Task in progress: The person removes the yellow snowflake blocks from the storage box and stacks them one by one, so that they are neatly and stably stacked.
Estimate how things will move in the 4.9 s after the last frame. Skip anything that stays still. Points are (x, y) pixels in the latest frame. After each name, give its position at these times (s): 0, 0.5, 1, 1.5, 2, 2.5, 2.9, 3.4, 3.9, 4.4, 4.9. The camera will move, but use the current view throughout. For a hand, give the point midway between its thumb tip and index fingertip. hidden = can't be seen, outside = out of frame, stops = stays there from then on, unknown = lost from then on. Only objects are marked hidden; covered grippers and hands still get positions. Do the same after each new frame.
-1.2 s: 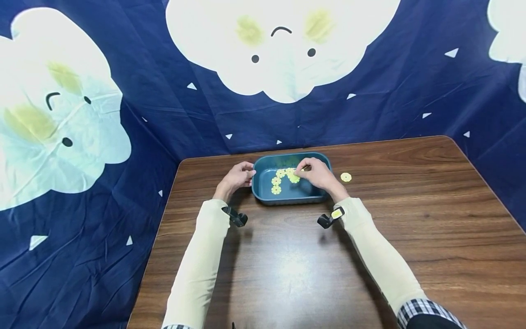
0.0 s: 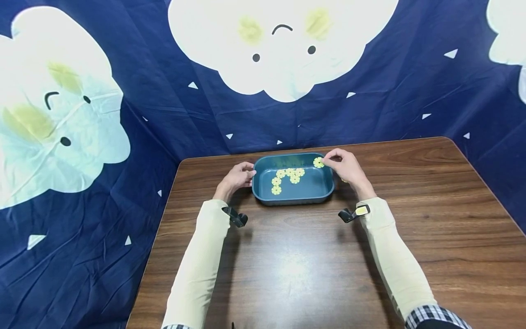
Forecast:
yellow snowflake block: (318, 163) (332, 161) (343, 168) (346, 175) stops
right hand: (317, 160) (331, 160) (343, 167) (346, 174) (348, 175) (347, 175) (348, 176) (348, 176) (348, 171) (340, 165) (327, 161)

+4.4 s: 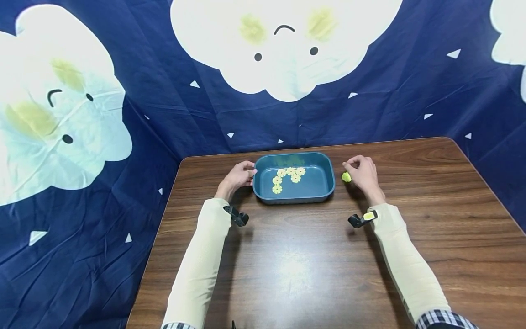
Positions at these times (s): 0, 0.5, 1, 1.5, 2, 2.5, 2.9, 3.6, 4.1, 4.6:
right hand: (341, 164) (328, 160) (309, 161) (294, 167) (291, 170) (289, 175) stops

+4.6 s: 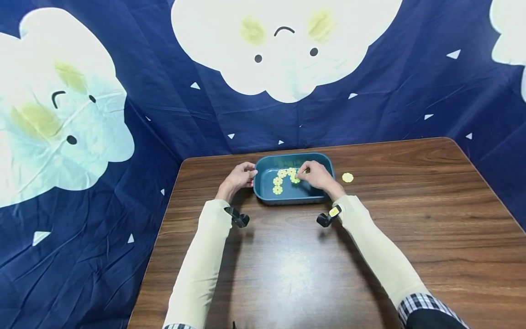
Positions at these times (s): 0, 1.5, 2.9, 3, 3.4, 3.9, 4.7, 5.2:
yellow snowflake block: (295, 178) (327, 162) (347, 174) stops
right hand: (291, 176) (326, 161) (347, 173) (348, 174) (348, 175) (348, 176) (350, 172) (346, 164)

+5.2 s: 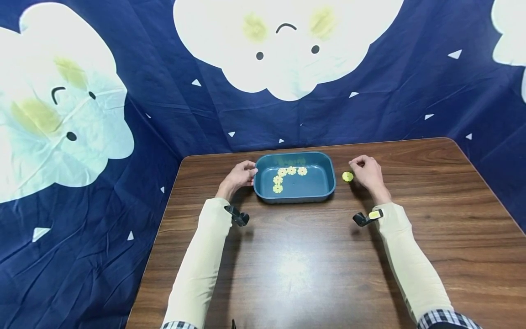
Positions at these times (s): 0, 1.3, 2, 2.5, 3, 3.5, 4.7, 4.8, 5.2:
yellow snowflake block: (278, 188) (278, 188) (278, 188) (278, 188) (277, 188) (279, 188) (282, 182) (283, 181) (294, 175)
right hand: (347, 163) (291, 173) (276, 185) (272, 188) (271, 188) (275, 190) (278, 181) (280, 179) (291, 174)

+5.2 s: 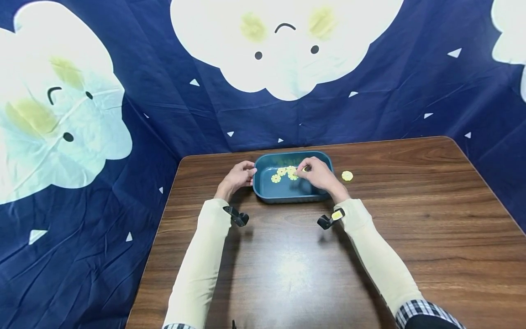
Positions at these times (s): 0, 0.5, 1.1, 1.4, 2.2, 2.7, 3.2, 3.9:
yellow snowflake block: (293, 175) (309, 167) (329, 164) (336, 164) (347, 172) stops
right hand: (290, 173) (307, 166) (327, 162) (335, 163) (347, 172) stops

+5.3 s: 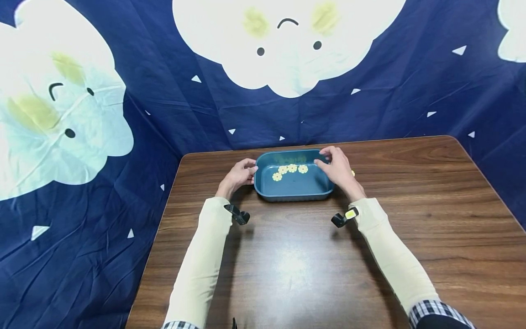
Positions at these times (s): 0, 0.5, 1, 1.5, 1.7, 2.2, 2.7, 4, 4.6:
yellow snowflake block: (303, 169) (303, 169) (303, 169) (302, 170) (301, 172) (302, 174) (299, 173) (324, 158) (340, 159)
right hand: (312, 157) (298, 162) (296, 166) (297, 169) (296, 171) (297, 174) (296, 172) (323, 156) (340, 158)

